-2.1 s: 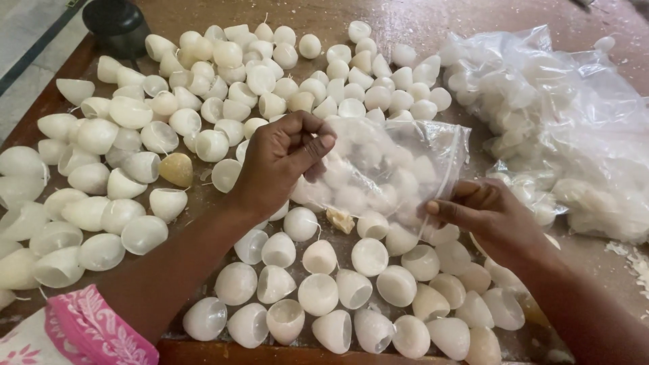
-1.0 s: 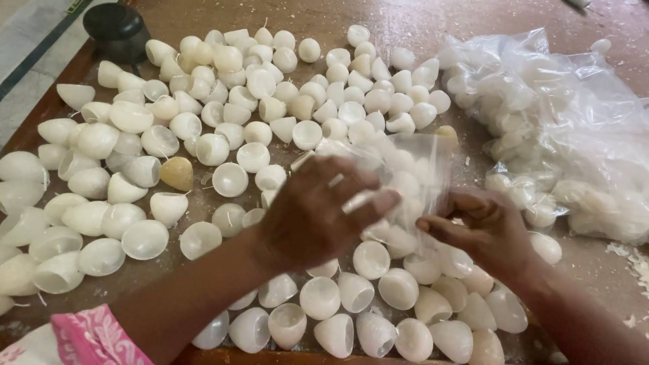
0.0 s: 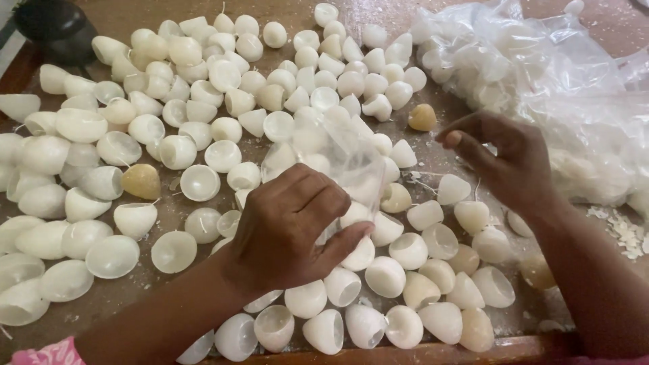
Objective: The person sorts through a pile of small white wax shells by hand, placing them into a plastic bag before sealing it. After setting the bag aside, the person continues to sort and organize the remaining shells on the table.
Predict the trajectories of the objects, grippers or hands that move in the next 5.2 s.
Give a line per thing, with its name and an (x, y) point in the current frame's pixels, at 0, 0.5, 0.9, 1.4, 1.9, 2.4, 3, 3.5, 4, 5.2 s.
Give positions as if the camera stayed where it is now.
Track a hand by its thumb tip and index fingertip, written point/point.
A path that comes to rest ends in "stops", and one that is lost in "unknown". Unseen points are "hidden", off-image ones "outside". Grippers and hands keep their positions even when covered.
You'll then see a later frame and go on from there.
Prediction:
clear zip bag: (335, 167) (355, 156) (355, 177) (341, 165) (340, 168) (338, 170) (337, 170) (341, 175) (355, 171) (329, 158)
small white wax shell: (404, 154) (417, 150) (355, 227) (331, 177) (341, 198) hidden hidden hidden hidden hidden
white wax shell: (453, 190) (453, 190) (453, 190) (453, 190) (449, 172) (372, 187) (372, 188) (372, 188) hidden hidden
cream wax shell: (396, 198) (396, 198) (396, 198) (396, 198) (396, 198) (396, 198) (396, 198) (396, 198) hidden (422, 190)
left hand: (358, 224)/(344, 207) (339, 207)/(363, 183) (343, 232)/(376, 181) (314, 197)/(333, 141) (327, 218)/(356, 158) (341, 229)/(365, 163) (342, 238)/(371, 171) (341, 235)/(366, 173) (331, 228)/(369, 156) (336, 237)/(377, 168)
right hand: (447, 143)/(437, 145) (419, 176)/(417, 140) (375, 246)/(373, 236) (442, 157)/(438, 137) (452, 187)/(434, 161) (380, 212)/(390, 197) (376, 218)/(371, 196) (446, 146)/(434, 135) (377, 220)/(374, 186) (407, 210)/(433, 180)

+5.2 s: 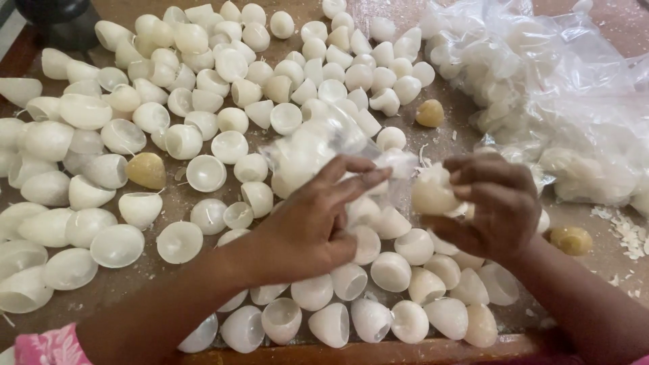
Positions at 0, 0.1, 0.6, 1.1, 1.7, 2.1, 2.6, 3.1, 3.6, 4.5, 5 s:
clear zip bag: (340, 157) (349, 183) (367, 178) (373, 190) (373, 187) (370, 186) (375, 195) (391, 204) (388, 199) (390, 151) (372, 174)
white wax shell: hidden hidden hidden hidden hidden hidden hidden hidden hidden (358, 161) (352, 181)
cream wax shell: (433, 193) (427, 221) (353, 190) (352, 198) (354, 195) (351, 196) (353, 201) (383, 208) (361, 196) (395, 175) (390, 195)
left hand: (344, 237)/(387, 169) (356, 261)/(398, 187) (328, 189)/(364, 147) (330, 223)/(381, 149) (337, 221)/(377, 147) (338, 221)/(373, 147) (333, 227)/(377, 160) (343, 226)/(371, 224) (349, 197)/(344, 188) (372, 190)/(348, 132) (380, 200)/(370, 164)
right hand: (416, 212)/(445, 183) (410, 244)/(441, 217) (402, 207)/(411, 199) (390, 207)/(380, 174) (398, 191)/(392, 166) (396, 189)/(392, 161) (386, 203)/(377, 185) (431, 196)/(434, 189) (457, 183)/(459, 179) (415, 191)/(400, 166) (416, 205)/(396, 164)

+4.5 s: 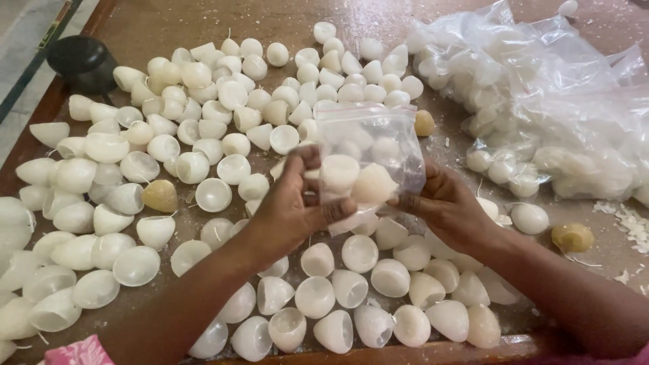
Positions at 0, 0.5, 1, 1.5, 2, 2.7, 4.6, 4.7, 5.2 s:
clear zip bag: (367, 162) (354, 184) (371, 206) (378, 216) (381, 229) (382, 232) hidden (581, 117) (581, 117)
white wax shell: (339, 174) (334, 193) (351, 236) (348, 246) (351, 251) hidden hidden hidden hidden
cream wax shell: (373, 185) (369, 203) (383, 217) (381, 231) (382, 239) (381, 239) hidden hidden hidden
left hand: (347, 200)/(326, 148) (356, 208)/(350, 176) (349, 212)/(350, 200) (351, 224)/(346, 209) (345, 231)/(337, 221) (359, 237)/(349, 227) (331, 196)/(330, 188) (333, 197)/(331, 192) (330, 211)/(329, 208)
right hand: (398, 198)/(383, 176) (396, 211)/(379, 174) (423, 215)/(415, 180) (442, 224)/(429, 167) (436, 207)/(435, 205) (425, 221)/(429, 212) unknown

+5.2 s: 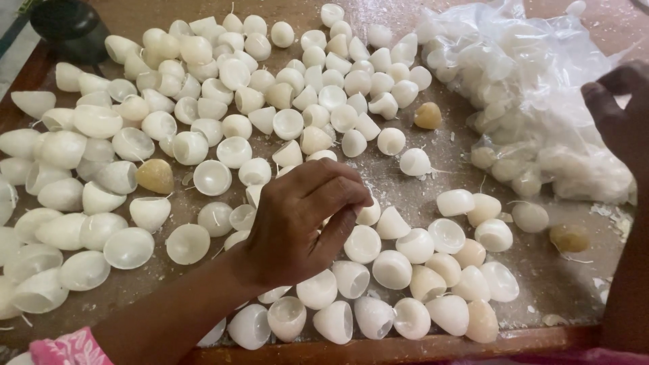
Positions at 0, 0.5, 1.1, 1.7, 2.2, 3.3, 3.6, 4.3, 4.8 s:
clear bag filled with wax shells: (514, 159) (492, 156) (486, 142) (512, 123) (522, 124) (530, 131) stops
left hand: (357, 202)/(359, 198) (356, 202)/(355, 199) (362, 208)/(361, 201) (358, 212)/(360, 206) (358, 214)/(362, 207) (361, 219)/(368, 211) (363, 220)/(370, 212) (365, 227)/(370, 217) (348, 222)/(350, 218)
right hand: (582, 106)/(603, 99) (508, 196)/(508, 163) (509, 197)/(520, 200) (549, 117)/(560, 100) (594, 84)/(606, 85) (500, 125)/(508, 117) (494, 167)/(503, 136) (620, 104)/(645, 92) (415, 248)/(384, 208)

